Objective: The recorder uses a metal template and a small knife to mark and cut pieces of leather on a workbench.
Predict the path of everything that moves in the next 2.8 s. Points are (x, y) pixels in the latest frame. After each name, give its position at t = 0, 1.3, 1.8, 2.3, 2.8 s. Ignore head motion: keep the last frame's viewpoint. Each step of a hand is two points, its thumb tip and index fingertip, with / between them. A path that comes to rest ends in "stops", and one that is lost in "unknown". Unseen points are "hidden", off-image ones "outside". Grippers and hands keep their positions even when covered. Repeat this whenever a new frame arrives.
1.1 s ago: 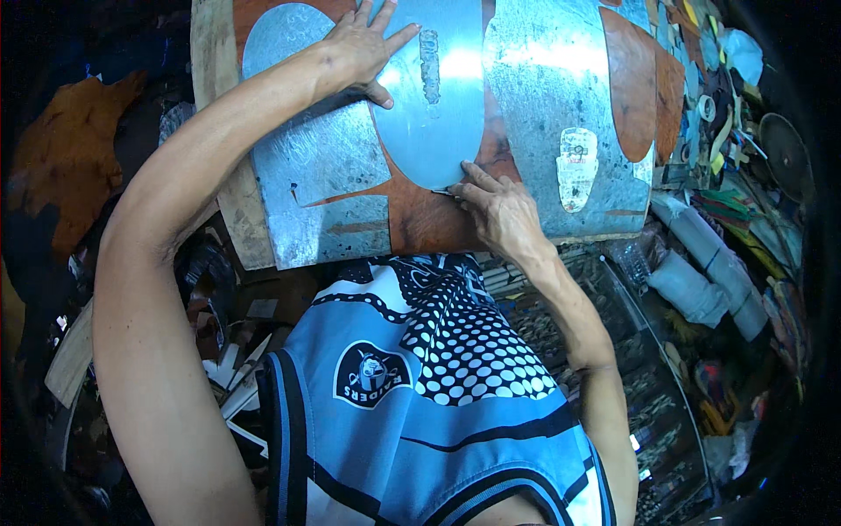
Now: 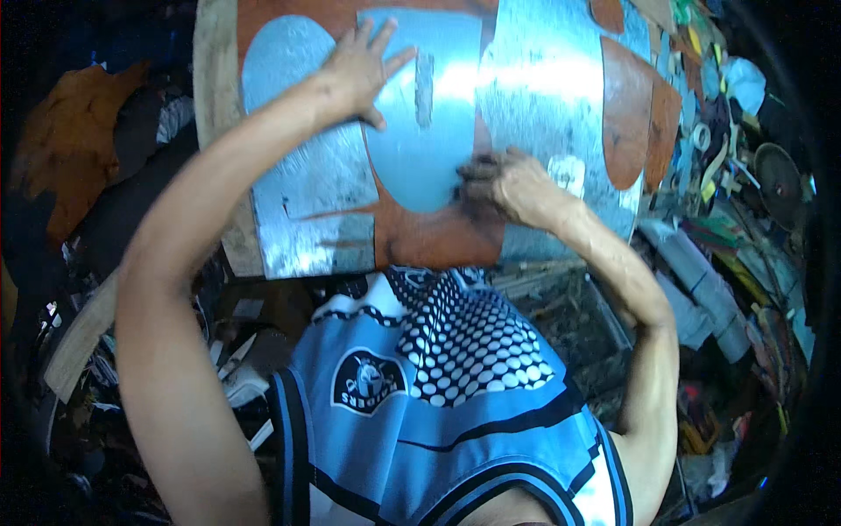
small knife: (463, 192) (401, 10) (468, 22) (512, 53) (482, 46)
right hand: (493, 192)/(471, 188) (419, 15)/(405, 9) (480, 28)/(469, 20) (510, 63)/(510, 44) (480, 54)/(488, 40)

